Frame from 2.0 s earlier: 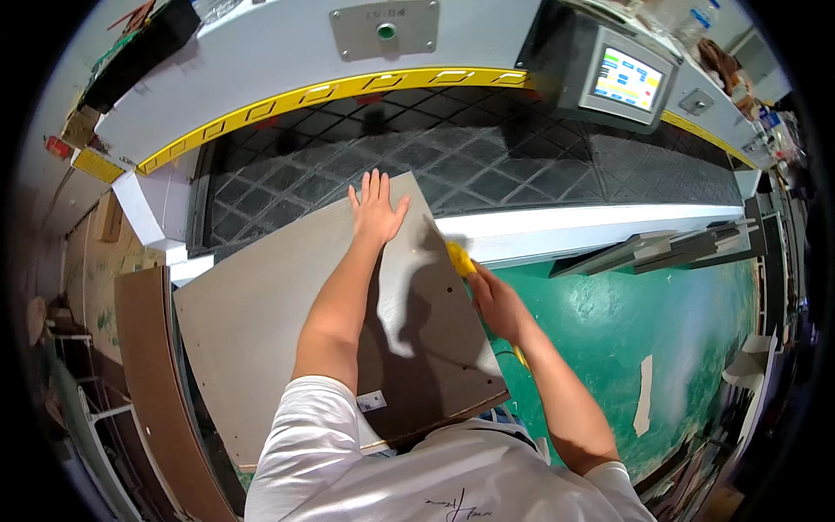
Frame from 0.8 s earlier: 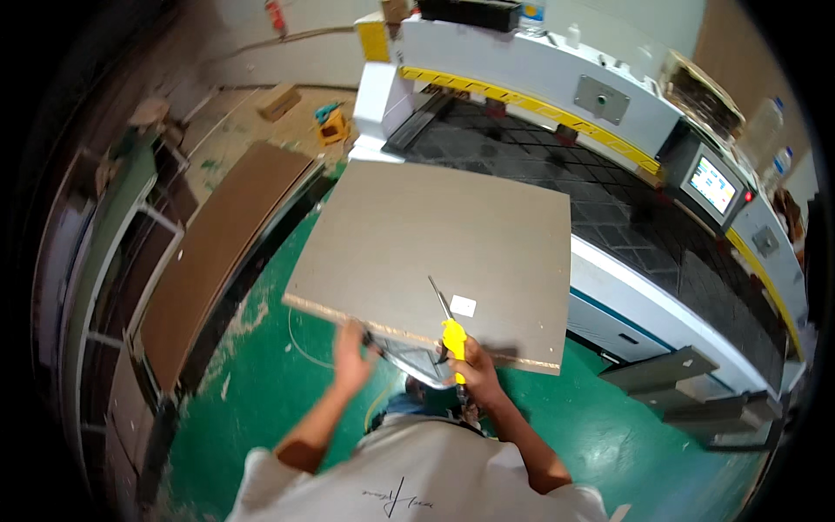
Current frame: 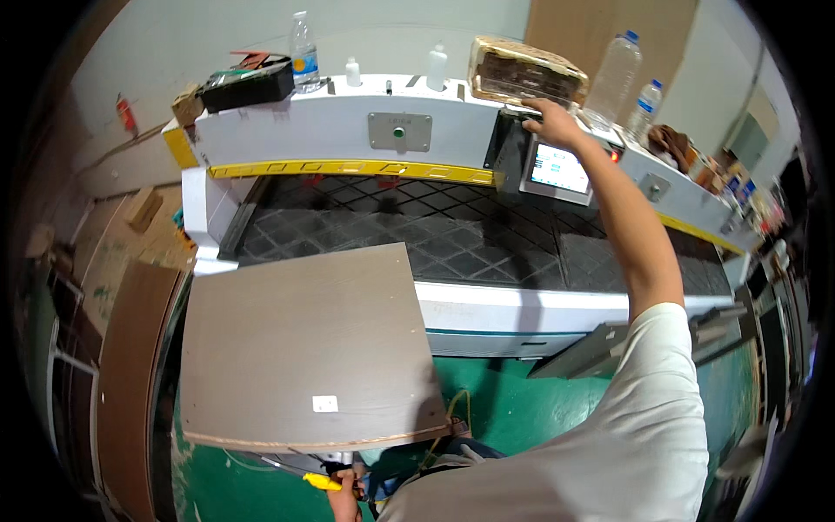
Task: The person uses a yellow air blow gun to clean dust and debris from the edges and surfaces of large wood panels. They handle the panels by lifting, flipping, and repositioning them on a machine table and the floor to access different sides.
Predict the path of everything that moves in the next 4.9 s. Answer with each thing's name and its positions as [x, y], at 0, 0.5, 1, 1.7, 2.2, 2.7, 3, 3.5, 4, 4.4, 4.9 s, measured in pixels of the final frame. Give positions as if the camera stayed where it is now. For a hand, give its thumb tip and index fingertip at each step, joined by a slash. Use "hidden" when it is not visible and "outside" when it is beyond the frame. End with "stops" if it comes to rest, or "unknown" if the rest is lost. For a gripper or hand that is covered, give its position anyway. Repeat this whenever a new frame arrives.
large gray-brown wood panel with white label: [307, 346] [307, 346] [297, 356] [299, 354] [297, 357] [304, 364] [297, 367] [259, 365] [267, 393] [277, 426] [290, 428]
yellow air blow gun: [320, 482] [402, 433] [356, 464] [355, 458] [356, 458] [358, 461] [276, 501] [149, 402] [185, 495] outside [399, 494]
metal cutting pliers: [522, 111] [515, 119] [436, 434] [425, 443] [428, 436] [421, 445] [448, 436] [426, 460] [453, 431] [440, 426] [482, 501]
left hand: [348, 470]/[350, 470] [425, 423]/[421, 427] [380, 449]/[382, 457] [380, 444]/[374, 447] [380, 444]/[378, 450] [381, 448]/[384, 457] [293, 489]/[300, 491] [160, 393]/[165, 404] [195, 486]/[204, 492] outside [424, 490]/[423, 490]
right hand: [526, 122]/[523, 99] [519, 116]/[506, 111] [444, 448]/[438, 446] [430, 453]/[430, 449] [434, 447]/[425, 434] [429, 453]/[432, 444] [449, 446]/[449, 446] [421, 453]/[420, 453] [446, 422]/[442, 421] [432, 427]/[426, 427] [476, 510]/[475, 508]

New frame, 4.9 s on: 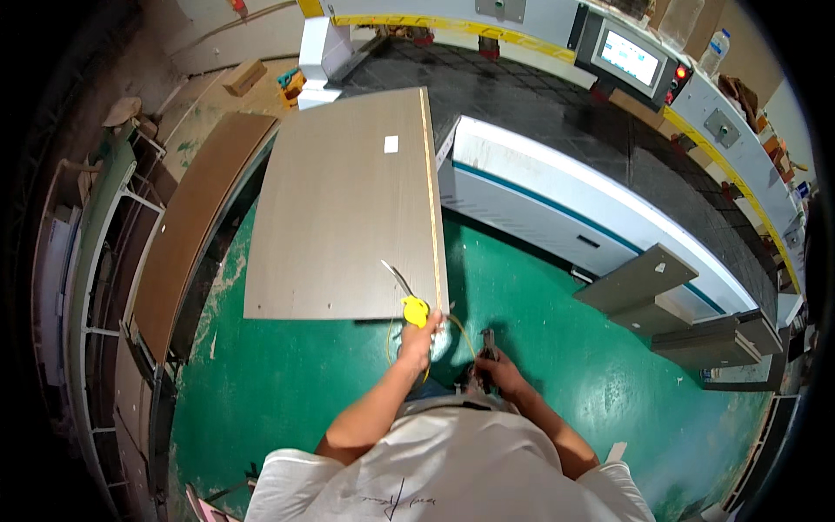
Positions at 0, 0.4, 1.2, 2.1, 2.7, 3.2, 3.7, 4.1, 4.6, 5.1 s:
large gray-brown wood panel with white label: [346, 206] [356, 218] [360, 231] [363, 232] [374, 220] [390, 186] [385, 180] [382, 193] stops
yellow air blow gun: [415, 311] [252, 337] [234, 328] [233, 313] [304, 365] [410, 325] [432, 303] [338, 302] [253, 259] [304, 171]
metal cutting pliers: [488, 351] [465, 340] [462, 334] [465, 336] [536, 244] [620, 24] [600, 12] [607, 9] hidden hidden
left hand: [439, 314]/[439, 318] [265, 320]/[272, 318] [248, 319]/[255, 324] [250, 312]/[254, 316] [327, 361]/[330, 370] [435, 323]/[428, 329] [455, 304]/[448, 314] [355, 307]/[352, 308] [272, 258]/[270, 253] [293, 176]/[304, 189]
right hand: [478, 359]/[478, 358] [457, 350]/[458, 351] [450, 339]/[458, 347] [451, 337]/[457, 347] [531, 238]/[526, 249] [624, 33]/[623, 29] [607, 21]/[600, 12] [543, 1]/outside outside [293, 191]/[304, 192]

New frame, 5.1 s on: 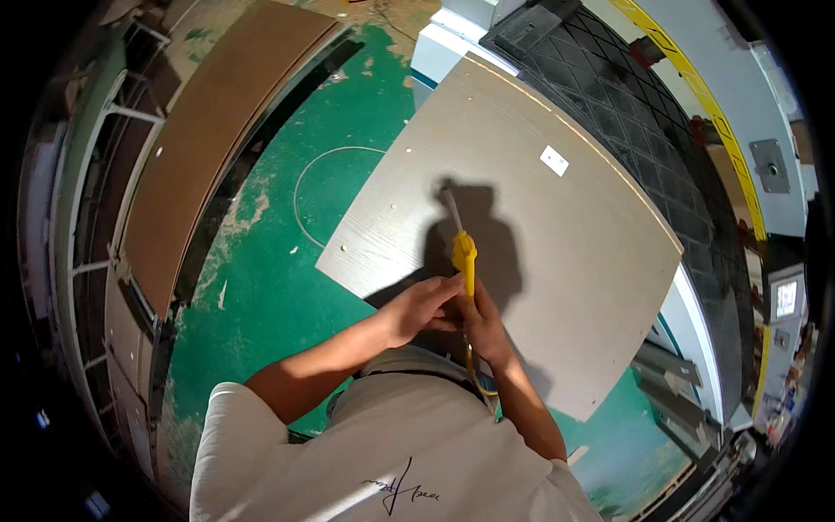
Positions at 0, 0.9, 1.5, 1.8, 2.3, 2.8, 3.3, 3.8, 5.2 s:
large gray-brown wood panel with white label: [502, 235] [502, 235] [502, 235] [502, 235] [502, 235] [502, 235] [547, 353] [659, 269] [491, 229]
yellow air blow gun: [465, 254] [549, 446] [503, 466] [509, 468] [523, 476] [496, 436] [516, 442] [614, 416] [590, 365]
left hand: [457, 280]/[467, 297] [424, 321]/[452, 298] [405, 295]/[454, 275] [358, 253]/[399, 228] [328, 289]/[356, 264] [422, 338]/[463, 328] [395, 513]/[471, 495] unknown
right hand: [451, 300]/[451, 277] [534, 463]/[542, 456] [495, 486]/[494, 475] [503, 483]/[498, 477] [509, 484]/[505, 480] [483, 453]/[479, 447] [503, 456]/[499, 446] [593, 431]/[603, 409] [582, 370]/[568, 364]

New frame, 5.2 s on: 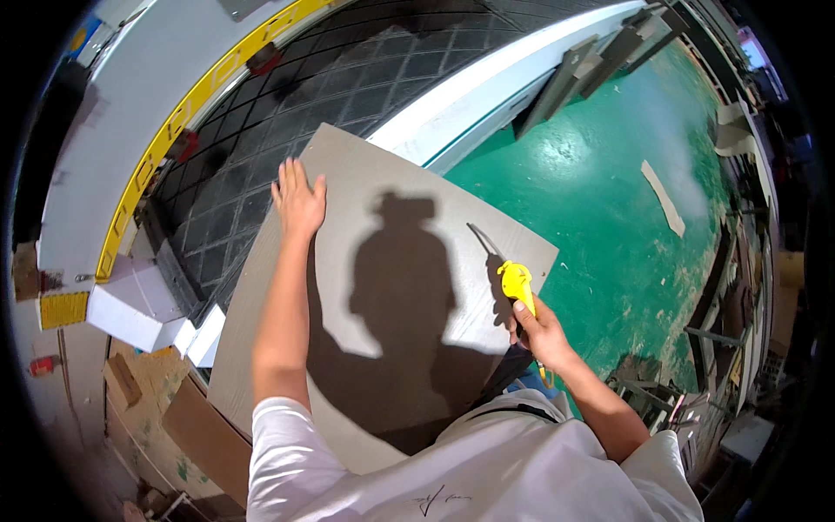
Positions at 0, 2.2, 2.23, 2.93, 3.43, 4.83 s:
large gray-brown wood panel with white label: [372, 300] [372, 300] [372, 300] [372, 300] [372, 300] [340, 295]
yellow air blow gun: [517, 282] [288, 318] [295, 301] [482, 212] [441, 274] [591, 356]
left hand: [320, 178]/[293, 159] [219, 353]/[202, 366] [224, 346]/[205, 356] [362, 156]/[337, 133] [361, 283]/[333, 266] [386, 458]/[364, 439]
right hand: [516, 303]/[508, 309] [297, 334]/[313, 326] [302, 320]/[318, 314] [481, 235]/[480, 245] [448, 295]/[452, 302] [604, 370]/[593, 365]

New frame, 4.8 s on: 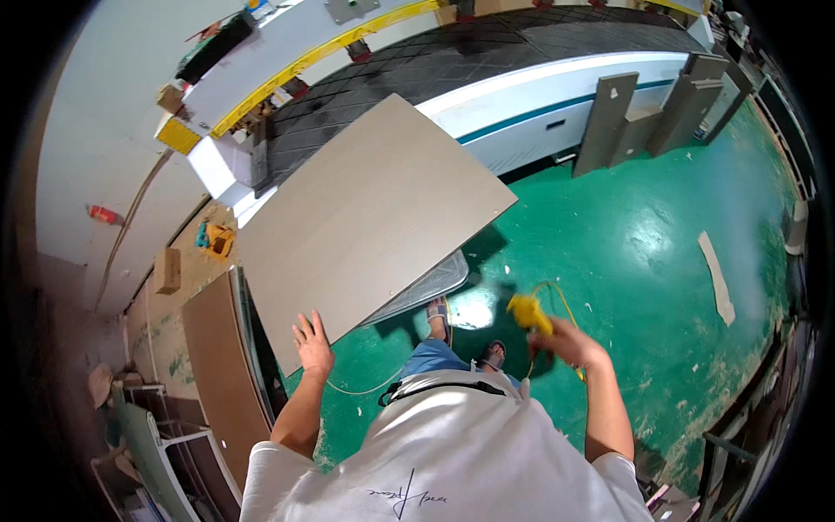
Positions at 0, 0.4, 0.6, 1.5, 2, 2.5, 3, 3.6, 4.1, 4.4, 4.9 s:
large gray-brown wood panel with white label: [365, 222] [369, 238] [369, 227] [315, 191] [366, 244] [375, 256] [382, 194] [380, 172] [366, 145] stops
yellow air blow gun: [527, 311] [510, 308] [518, 291] [459, 350] [390, 315] [410, 274] [502, 243] [514, 196] [540, 169] [475, 81] [442, 29]
left hand: [320, 347]/[313, 313] [305, 399]/[299, 353] [248, 429]/[245, 380] [183, 177]/[176, 196] [242, 227]/[237, 246] [254, 249]/[253, 268] [309, 273]/[292, 270] [436, 252]/[390, 238] [416, 209]/[374, 199] stops
right hand: [537, 332]/[531, 328] [513, 342]/[502, 324] [518, 327]/[507, 305] [438, 377]/[440, 361] [374, 328]/[392, 316] [392, 285]/[407, 282] [492, 249]/[499, 247] [506, 212]/[506, 217] [540, 187]/[540, 190] [480, 108]/[472, 116] [461, 53]/[445, 52]

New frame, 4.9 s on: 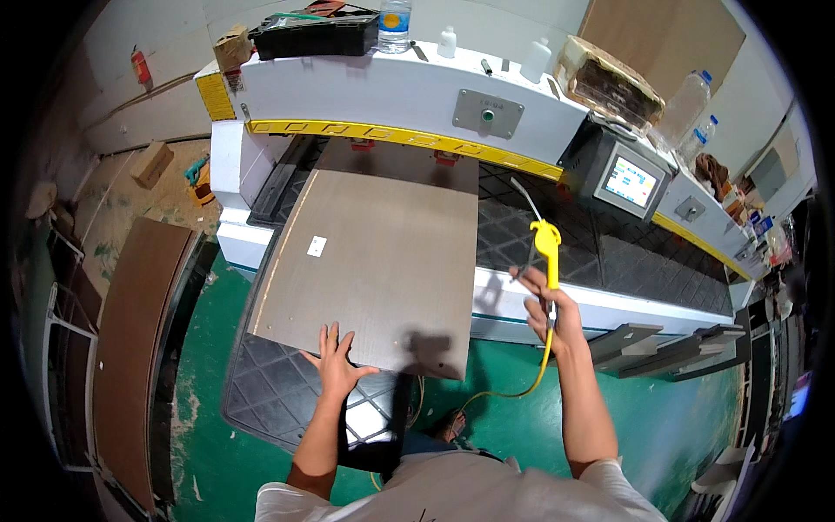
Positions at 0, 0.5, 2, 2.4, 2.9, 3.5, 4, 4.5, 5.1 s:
yellow air blow gun: [547, 240] [505, 154] [496, 424] [604, 362] [529, 398] [522, 378] [516, 354] [498, 396] [511, 356]
left hand: [381, 372]/[350, 336] [381, 371]/[350, 337] [353, 362]/[324, 329] [363, 364]/[330, 327] [367, 366]/[331, 329] [393, 364]/[380, 333] [512, 384]/[505, 372] [495, 411]/[480, 403] [519, 365]/[512, 377]
right hand: [542, 290]/[527, 263] [487, 194]/[491, 172] [512, 436]/[500, 446] [597, 381]/[585, 389] [545, 413]/[532, 424] [523, 400]/[507, 399] [569, 370]/[554, 362] [592, 396]/[581, 402] [511, 381]/[507, 368]

